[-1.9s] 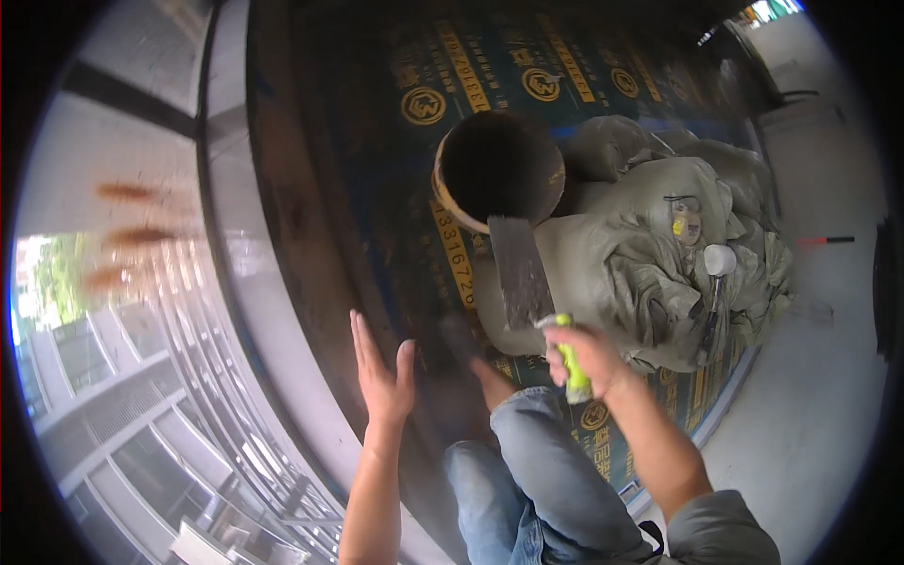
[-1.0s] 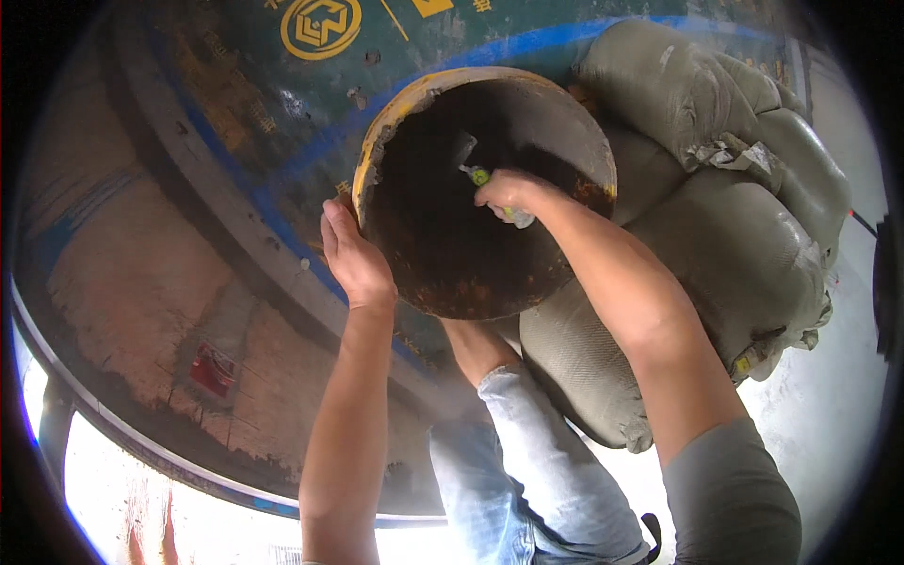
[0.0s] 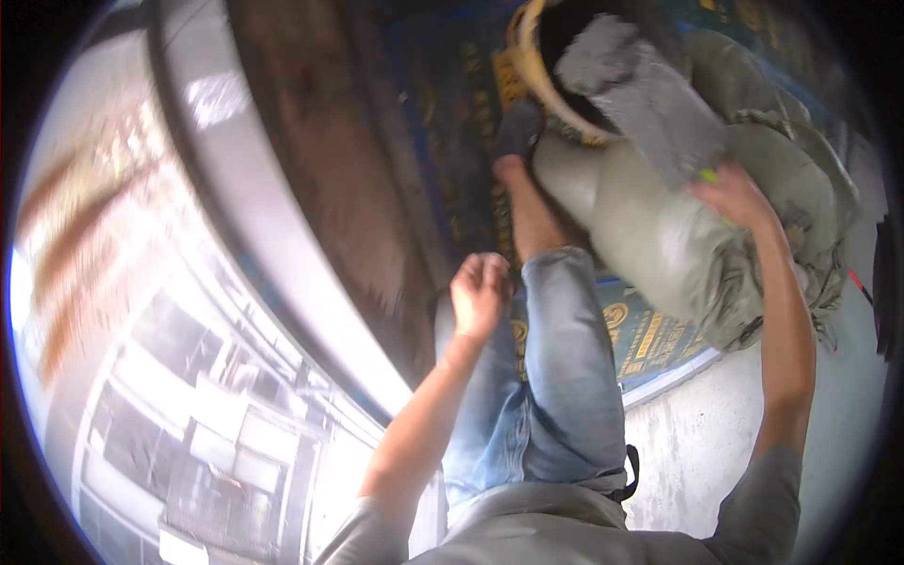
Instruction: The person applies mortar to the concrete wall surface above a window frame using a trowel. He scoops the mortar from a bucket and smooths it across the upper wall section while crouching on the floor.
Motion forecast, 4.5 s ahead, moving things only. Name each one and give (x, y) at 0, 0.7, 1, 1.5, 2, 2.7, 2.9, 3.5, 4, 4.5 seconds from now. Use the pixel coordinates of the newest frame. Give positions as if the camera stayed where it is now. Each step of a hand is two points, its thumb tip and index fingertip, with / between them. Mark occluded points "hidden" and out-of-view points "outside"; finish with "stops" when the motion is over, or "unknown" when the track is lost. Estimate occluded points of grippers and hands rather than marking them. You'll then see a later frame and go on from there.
trowel with green handle: (664, 120) (508, 415) (508, 427) (463, 441) (484, 452) (464, 460) (490, 471) (480, 459) (467, 430) (476, 407)
left hand: (496, 259)/(503, 272) (513, 426)/(512, 421) (538, 444)/(535, 439) (536, 436)/(529, 439) (524, 446)/(519, 440) stops
right hand: (693, 192)/(710, 202) (537, 437)/(527, 440) (534, 445)/(532, 450) (475, 462)/(478, 462) (505, 461)/(506, 457) (475, 483)/(476, 478) (511, 482)/(510, 478) (507, 474)/(502, 462) (488, 436)/(488, 420) (501, 416)/(499, 404)

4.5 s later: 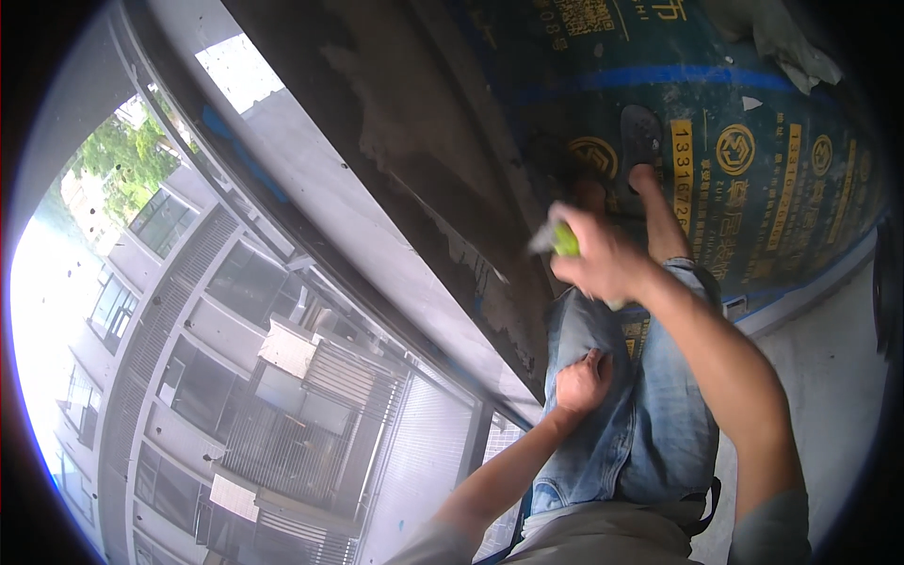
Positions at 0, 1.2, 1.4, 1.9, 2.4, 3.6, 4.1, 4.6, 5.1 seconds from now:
trowel with green handle: (501, 233) (532, 338) (546, 362) (505, 409) (501, 319) (522, 286) (409, 143) (492, 290) (516, 350)
left hand: (609, 358)/(600, 357) (646, 389)/(637, 384) (636, 392)/(630, 382) (625, 385)/(619, 385) (625, 392)/(617, 389) (622, 393)/(614, 389) (623, 384)/(616, 381) (623, 389)/(617, 385) (645, 400)/(642, 381)
right hand: (559, 257)/(555, 229) (573, 363)/(573, 334) (586, 383)/(585, 362) (521, 442)/(530, 449) (521, 347)/(523, 317) (546, 314)/(555, 284) (440, 165)/(440, 144) (517, 310)/(521, 278) (540, 370)/(545, 347)

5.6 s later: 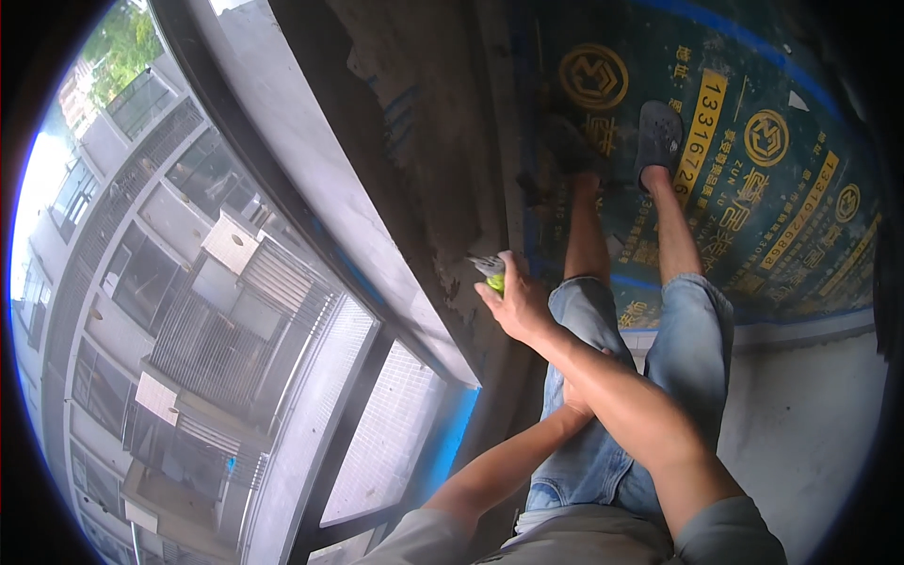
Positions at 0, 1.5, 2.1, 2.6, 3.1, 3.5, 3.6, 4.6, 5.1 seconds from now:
trowel with green handle: (463, 247) hidden (405, 23) hidden hidden hidden hidden outside (432, 26)
left hand: (612, 376)/(609, 355) (621, 273)/(605, 266) (645, 268)/(633, 242) (719, 148)/(688, 145) outside outside outside (747, 111)/(730, 104) (718, 266)/(700, 267)

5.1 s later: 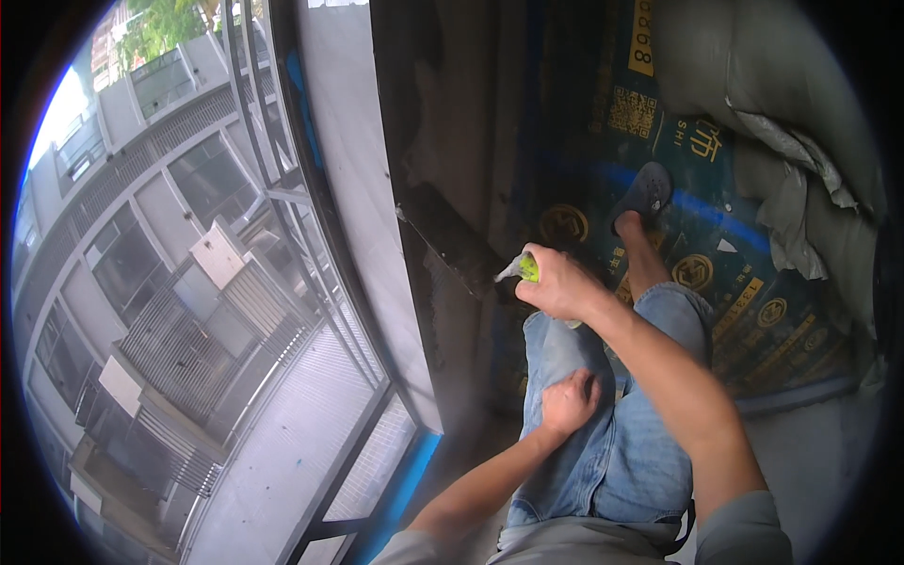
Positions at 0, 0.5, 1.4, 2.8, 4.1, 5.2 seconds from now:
trowel with green handle: (470, 251) (476, 328) (511, 396) (575, 353) (659, 194) hidden
left hand: (596, 380)/(586, 379) (572, 394)/(567, 393) (602, 431)/(599, 431) (488, 373)/(444, 353) (534, 371)/(528, 372) outside
right hand: (522, 283)/(526, 255) (504, 355)/(504, 345) (541, 416)/(543, 398) (587, 395)/(590, 377) (660, 269)/(659, 255) unknown

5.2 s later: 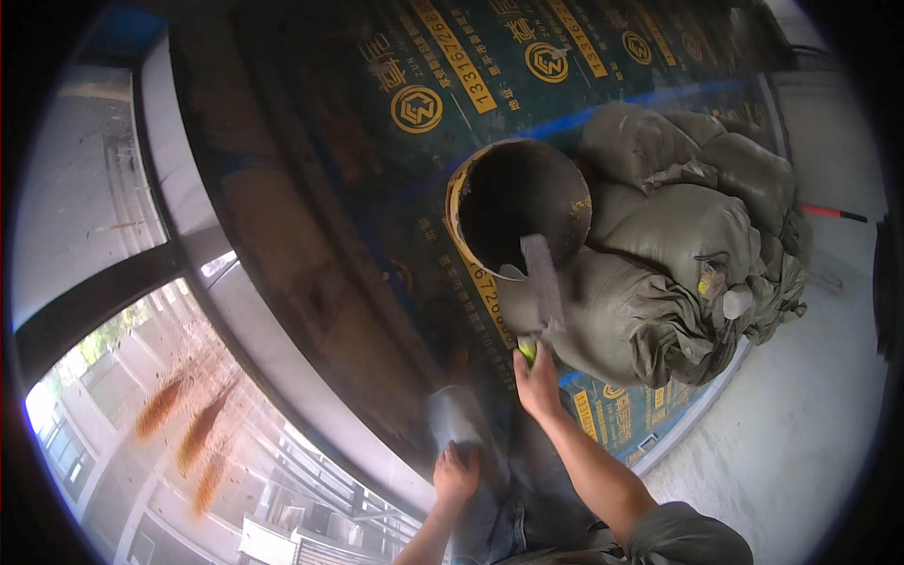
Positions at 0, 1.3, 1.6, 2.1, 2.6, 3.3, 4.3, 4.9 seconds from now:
trowel with green handle: (541, 299) (729, 224) (694, 259) (693, 271) (673, 335) (570, 514) (435, 431) (284, 411)
white-headed rubber mallet: (733, 316) (722, 315) (632, 421) (459, 470) (527, 512) (554, 449) hidden (604, 373)
tape measure: (710, 277) (708, 285) (678, 265) hidden hidden hidden hidden (350, 486)
left hand: (475, 452)/(449, 440) (693, 262)/(701, 239) (662, 257)/(687, 251) (669, 256)/(694, 239) (665, 224)/(686, 202) (503, 533)/(503, 539) (452, 488)/(452, 471) (359, 516)/(356, 471)
right hand: (518, 352)/(534, 335) (684, 327)/(684, 333) (597, 415)/(578, 421) (411, 461)/(412, 454) (503, 507)/(490, 508) (535, 448)/(533, 449) (579, 466)/(583, 476) (579, 395)/(581, 395)

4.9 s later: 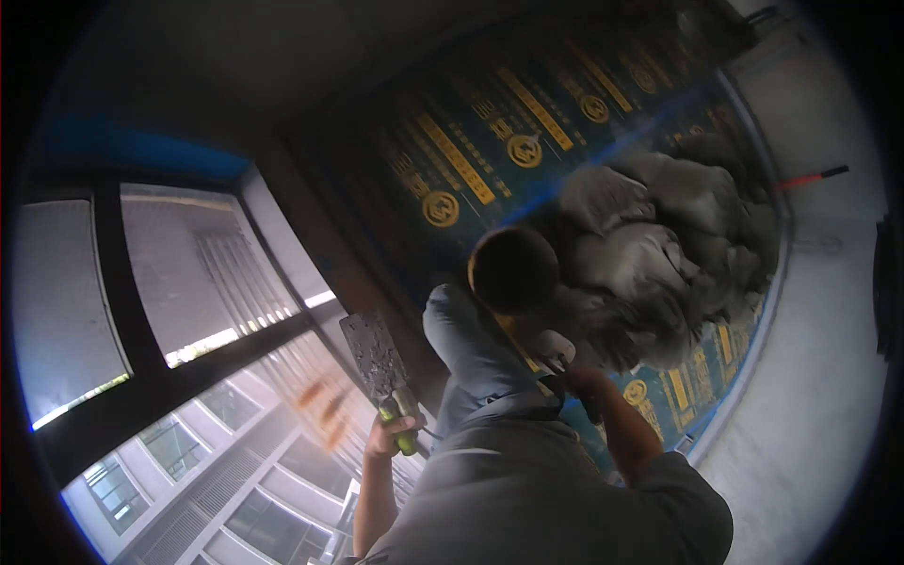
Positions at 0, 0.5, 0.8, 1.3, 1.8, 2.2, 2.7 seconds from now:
trowel with green handle: (379, 370) (322, 196) (331, 179) (322, 193) (328, 209) (306, 209) (309, 153)
white-headed rubber mallet: (559, 359) (461, 169) (414, 156) (392, 160) (396, 158) (385, 166) (440, 128)
tape measure: (407, 407) (348, 216) (348, 196) (320, 186) (326, 198) (311, 219) (294, 166)
wooden-handled hammer: hidden (361, 154) (361, 154) (361, 154) (362, 160) (362, 172) (414, 116)
left hand: (410, 420)/(410, 402) (339, 223)/(345, 225) (338, 197)/(349, 201) (313, 186)/(324, 188) (321, 200)/(331, 208) (308, 212)/(318, 223) (306, 151)/(302, 168)
right hand: (555, 380)/(560, 382) (451, 187)/(454, 192) (413, 173)/(419, 175) (382, 174)/(386, 178) (373, 165)/(383, 170) (366, 178)/(372, 182) (416, 114)/(409, 117)

